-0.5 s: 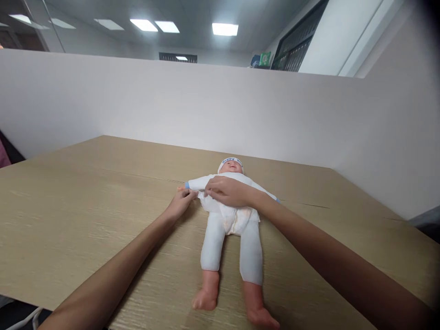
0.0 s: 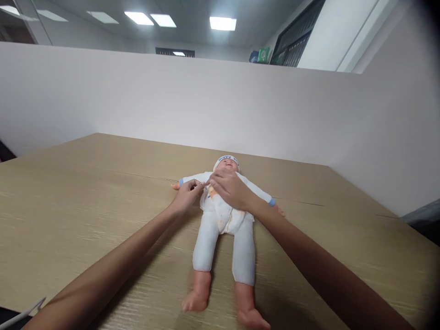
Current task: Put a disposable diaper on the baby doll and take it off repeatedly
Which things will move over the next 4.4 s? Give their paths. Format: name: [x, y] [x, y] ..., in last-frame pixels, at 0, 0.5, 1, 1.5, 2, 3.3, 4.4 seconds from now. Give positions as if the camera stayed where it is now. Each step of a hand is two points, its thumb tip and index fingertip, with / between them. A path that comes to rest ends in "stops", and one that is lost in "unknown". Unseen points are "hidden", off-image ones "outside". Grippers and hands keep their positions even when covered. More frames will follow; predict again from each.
left hand: [208, 182]/[201, 191] [221, 184]/[215, 194] [216, 191]/[214, 185] [214, 193]/[211, 184] [221, 236]/[211, 233] [220, 231]/[217, 229] [222, 227]/[208, 213]
right hand: [213, 181]/[211, 190] [224, 176]/[226, 190] [219, 186]/[226, 192] [229, 188]/[227, 184] [237, 245]/[236, 248] [232, 247]/[231, 239] [229, 248]/[231, 233]

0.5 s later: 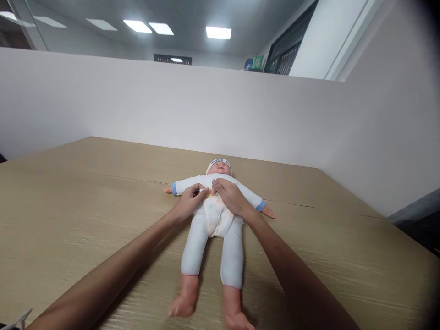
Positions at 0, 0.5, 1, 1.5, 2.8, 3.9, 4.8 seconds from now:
left hand: [210, 186]/[205, 196] [206, 193]/[205, 187] [204, 195]/[201, 186] [210, 238]/[201, 235] [209, 233]/[206, 231] [211, 228]/[198, 215] [211, 230]/[207, 229]
right hand: [214, 178]/[217, 192] [209, 188]/[216, 194] [219, 189]/[217, 186] [225, 246]/[224, 250] [221, 249]/[220, 240] [219, 250]/[221, 235] [226, 234]/[229, 232]

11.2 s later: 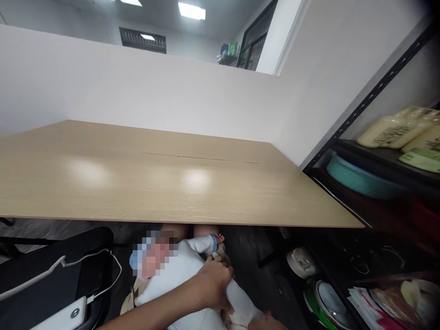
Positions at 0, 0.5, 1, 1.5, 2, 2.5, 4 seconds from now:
baby doll in white outfit: [184, 280] [180, 281] [174, 286] [175, 286] [177, 284] [171, 283] [192, 259]
left hand: [232, 318]/[232, 280] [237, 310]/[239, 278] [226, 322]/[233, 284] outside/[234, 292] outside/[232, 293] [227, 304]/[232, 292] unknown

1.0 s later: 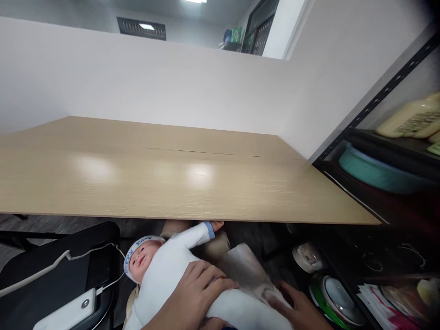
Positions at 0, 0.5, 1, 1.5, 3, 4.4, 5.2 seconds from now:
baby doll in white outfit: [177, 284] [179, 283] [181, 281] [175, 281] [195, 259] [198, 163] [199, 151]
left hand: [231, 322]/[239, 284] outside/[239, 291] outside/[238, 292] [232, 303]/[238, 291] unknown

